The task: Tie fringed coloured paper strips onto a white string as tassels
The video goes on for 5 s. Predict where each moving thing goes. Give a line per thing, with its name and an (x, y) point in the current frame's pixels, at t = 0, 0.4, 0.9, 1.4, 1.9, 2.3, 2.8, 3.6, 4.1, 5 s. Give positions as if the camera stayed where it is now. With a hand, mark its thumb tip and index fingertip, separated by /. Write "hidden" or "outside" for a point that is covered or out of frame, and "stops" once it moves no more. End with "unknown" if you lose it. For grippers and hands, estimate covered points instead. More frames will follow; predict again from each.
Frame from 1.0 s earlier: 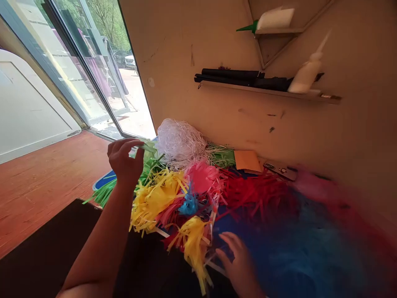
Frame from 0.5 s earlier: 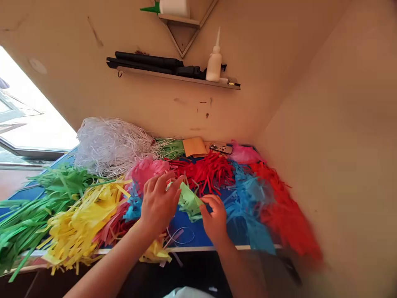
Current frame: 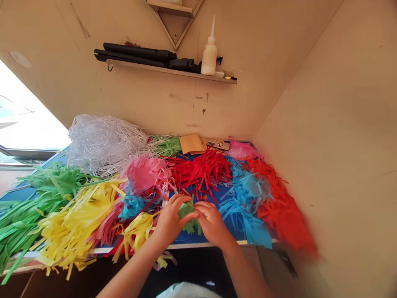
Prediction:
light green fringed paper strip: (188, 213) (192, 214) (188, 202) (201, 212) (198, 213) (199, 214) (196, 213) (196, 212) (196, 209) (197, 208)
left hand: (194, 209)/(191, 200) (185, 208)/(191, 197) (177, 205)/(186, 196) (190, 227)/(199, 220) (176, 224)/(186, 219) (193, 220)/(192, 222) (188, 209)/(184, 214) (191, 221)/(193, 217) (186, 210)/(184, 216) (190, 210)/(190, 213)
right hand: (194, 209)/(189, 215) (197, 203)/(194, 207) (168, 240)/(166, 210) (239, 197)/(233, 189) (209, 217)/(204, 220) (206, 215)/(204, 220) (205, 206)/(206, 210) (207, 220)/(200, 216) (204, 206)/(206, 210) (201, 208)/(201, 208)

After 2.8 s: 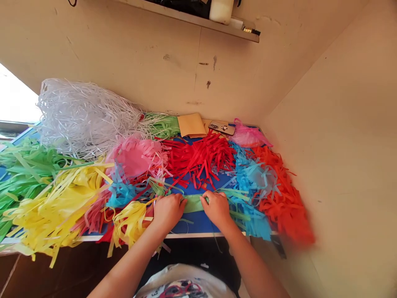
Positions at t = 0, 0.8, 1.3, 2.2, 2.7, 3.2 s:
left hand: (185, 199)/(180, 204) (187, 212)/(189, 207) (182, 200)/(179, 206) (186, 201)/(187, 203) (181, 200)/(179, 203) (181, 201)/(186, 203)
right hand: (203, 196)/(203, 200) (205, 211)/(197, 207) (202, 196)/(203, 200) (199, 198)/(199, 198) (202, 196)/(204, 198) (200, 198)/(199, 198)

